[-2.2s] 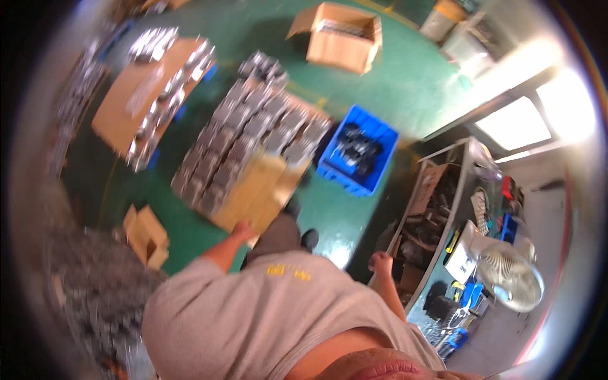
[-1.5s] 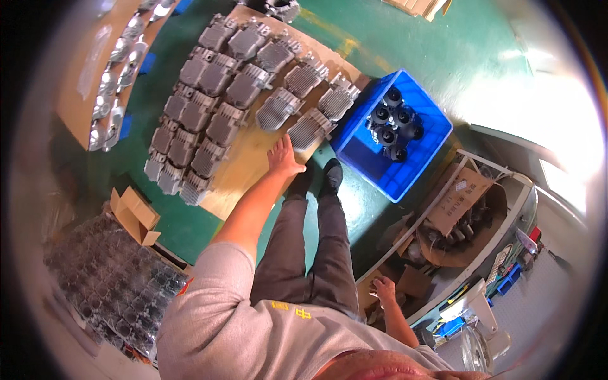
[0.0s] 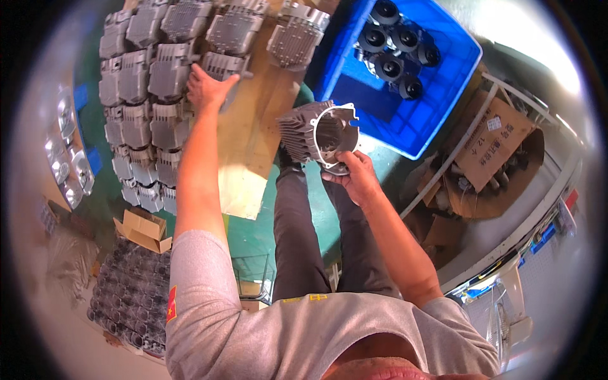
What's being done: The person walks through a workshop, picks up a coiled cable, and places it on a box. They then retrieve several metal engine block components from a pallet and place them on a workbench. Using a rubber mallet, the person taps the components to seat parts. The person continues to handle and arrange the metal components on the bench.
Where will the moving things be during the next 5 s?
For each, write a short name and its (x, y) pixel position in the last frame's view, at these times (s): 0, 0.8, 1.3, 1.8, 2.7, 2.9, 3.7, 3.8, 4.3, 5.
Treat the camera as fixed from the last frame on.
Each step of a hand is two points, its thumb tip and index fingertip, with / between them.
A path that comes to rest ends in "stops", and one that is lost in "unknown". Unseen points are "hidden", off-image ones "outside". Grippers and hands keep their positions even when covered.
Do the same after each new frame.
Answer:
finned metal engine housing: (318, 135) (378, 206) (349, 291) (283, 309) (268, 336) (272, 345) (319, 351) (323, 349) (331, 348) (329, 349)
finned metal engine housing: (222, 74) (241, 159) (330, 265) (370, 323) (331, 348) (338, 348) (347, 345) (346, 344) (341, 346) (341, 346)
left hand: (235, 78)/(194, 66) (239, 183)/(207, 146) (295, 262)/(332, 248) (365, 318)/(386, 317) (329, 347)/(340, 343) (333, 347)/(345, 343) (340, 343)/(351, 340) (340, 342)/(350, 340) (336, 340)/(342, 341) (309, 332)/(316, 331)
right hand: (338, 155)/(333, 154) (380, 226)/(379, 220) (343, 301)/(343, 295) (280, 314)/(278, 310) (266, 344)/(263, 341) (268, 351)/(268, 349) (314, 352)/(315, 350) (318, 350)/(319, 348) (329, 346)/(330, 343) (328, 346)/(329, 341)

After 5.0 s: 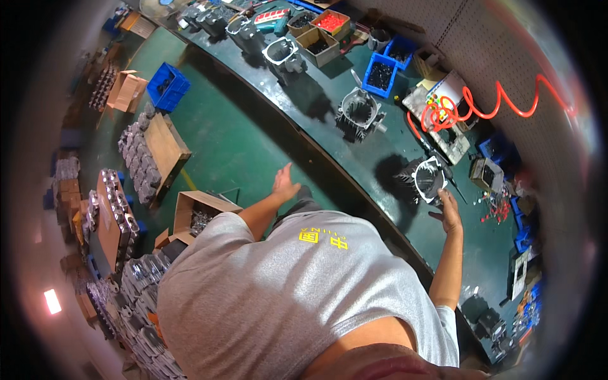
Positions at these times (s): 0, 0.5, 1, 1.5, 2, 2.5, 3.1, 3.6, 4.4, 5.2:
left hand: (299, 184)/(290, 162) (266, 178)/(264, 169) (241, 162)/(240, 156) (203, 185)/(201, 186) (202, 178)/(201, 181) (142, 136)/(142, 138) (152, 135)/(153, 140) (139, 118)/(140, 122) (147, 120)/(138, 125) (137, 125)/(133, 134)
right hand: (442, 191)/(439, 189) (375, 248)/(375, 250) (335, 203)/(336, 207) (261, 111)/(262, 114) (204, 88)/(207, 89) (211, 86)/(215, 86) (164, 66)/(166, 66) (157, 74)/(159, 75) (151, 107)/(151, 104) (142, 103)/(143, 102)

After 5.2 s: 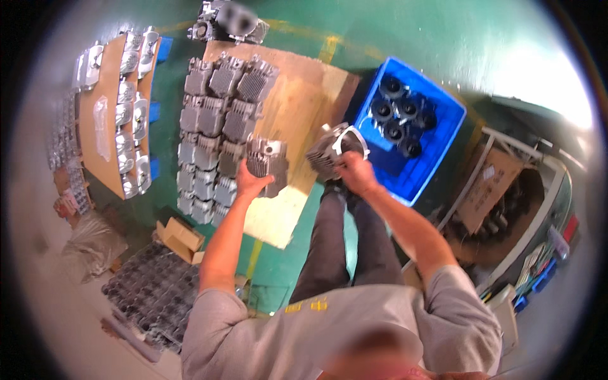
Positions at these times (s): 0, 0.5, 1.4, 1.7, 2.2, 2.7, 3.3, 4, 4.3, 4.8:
finned metal engine housing: (267, 163) (286, 239) (386, 359) (385, 370) outside outside outside outside outside outside
finned metal engine housing: (335, 152) (431, 248) (303, 331) (298, 329) (288, 336) (268, 333) (280, 360) (277, 374) (277, 376) outside
left hand: (271, 179)/(246, 157) (277, 262)/(237, 240) (364, 364)/(395, 346) (372, 374)/(400, 358) outside outside outside outside outside outside
right hand: (337, 168)/(341, 164) (418, 257)/(424, 259) (301, 334)/(300, 335) (296, 331)/(293, 332) (286, 334)/(280, 335) (274, 329)/(269, 330) (279, 359)/(274, 359) (275, 374)/(272, 373) (275, 376)/(272, 375) outside

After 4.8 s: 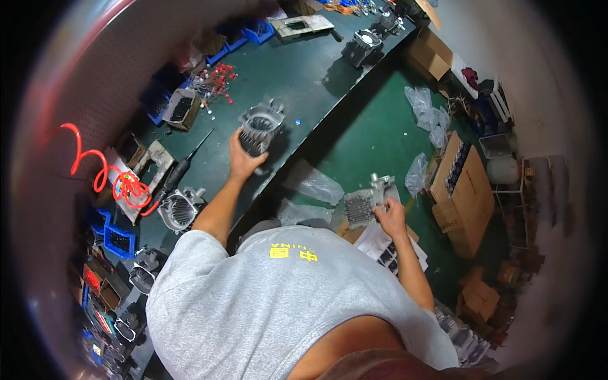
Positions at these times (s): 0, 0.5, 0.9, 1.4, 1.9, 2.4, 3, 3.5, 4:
finned metal engine housing: (260, 128) (252, 141) stops
finned metal engine housing: (371, 202) (343, 97) (324, 81) stops
left hand: (265, 153)/(239, 129) (255, 169)/(225, 147) (272, 201)/(264, 194) (307, 128)/(299, 113) (299, 141)/(284, 124) (298, 141)/(281, 123) (294, 143)/(280, 125) stops
right hand: (375, 209)/(382, 208) (344, 104)/(346, 100) (322, 96)/(323, 91) (372, 110)/(373, 107) (397, 204)/(397, 205) (404, 149)/(402, 147) (393, 147)/(391, 145) (376, 147)/(373, 146) (344, 73)/(340, 67)

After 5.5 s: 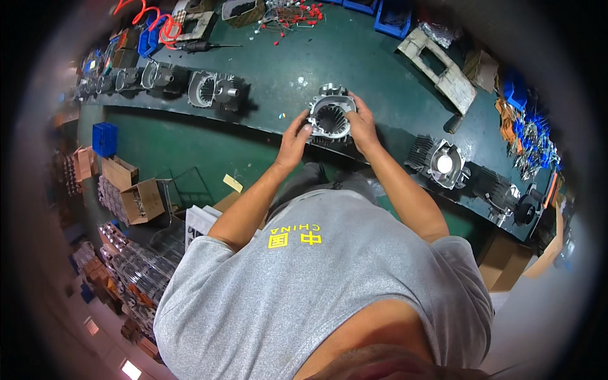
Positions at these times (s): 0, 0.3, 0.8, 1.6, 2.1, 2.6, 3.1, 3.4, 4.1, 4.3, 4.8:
finned metal engine housing: (331, 115) (327, 123) (324, 126) (322, 125) (327, 128) (331, 127) (335, 127) (340, 128) (331, 127) (324, 127) (326, 124)
left hand: (308, 125)/(308, 111) (308, 136)/(308, 118) (308, 144)/(305, 120) (303, 148)/(303, 119) (308, 150)/(308, 119) (207, 81)/(198, 74) (222, 97)/(218, 100) (222, 97)/(218, 99) (225, 119)/(221, 117) (277, 126)/(276, 119) (310, 121)/(311, 114)
right hand: (348, 114)/(345, 93) (347, 123)/(345, 101) (345, 126)/(345, 104) (355, 115)/(347, 107) (355, 119)/(353, 112) (354, 119)/(352, 112) (358, 119)/(355, 114) (360, 123)/(359, 117) (345, 122)/(345, 114) (339, 123)/(342, 114) (343, 119)/(345, 111)

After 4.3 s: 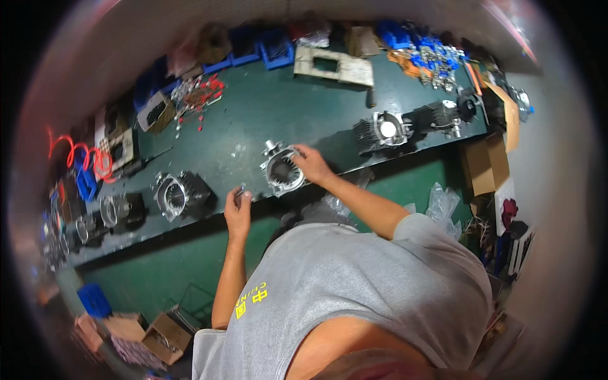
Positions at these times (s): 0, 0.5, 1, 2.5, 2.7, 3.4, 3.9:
wooden-handled rubber mallet: hidden hidden hidden (45, 247) (45, 247) (49, 234) (43, 229)
left hand: (247, 193)/(241, 189) (271, 170)/(267, 165) (244, 253)/(240, 254) (173, 318)/(174, 319) (143, 324)/(145, 323) (124, 328)/(125, 328) (111, 323)/(112, 323)
right hand: (293, 158)/(290, 150) (294, 153)/(290, 147) (309, 131)/(306, 123) (79, 290)/(80, 290) (66, 291)/(67, 290) (58, 233)/(52, 219) (52, 228)/(47, 220)

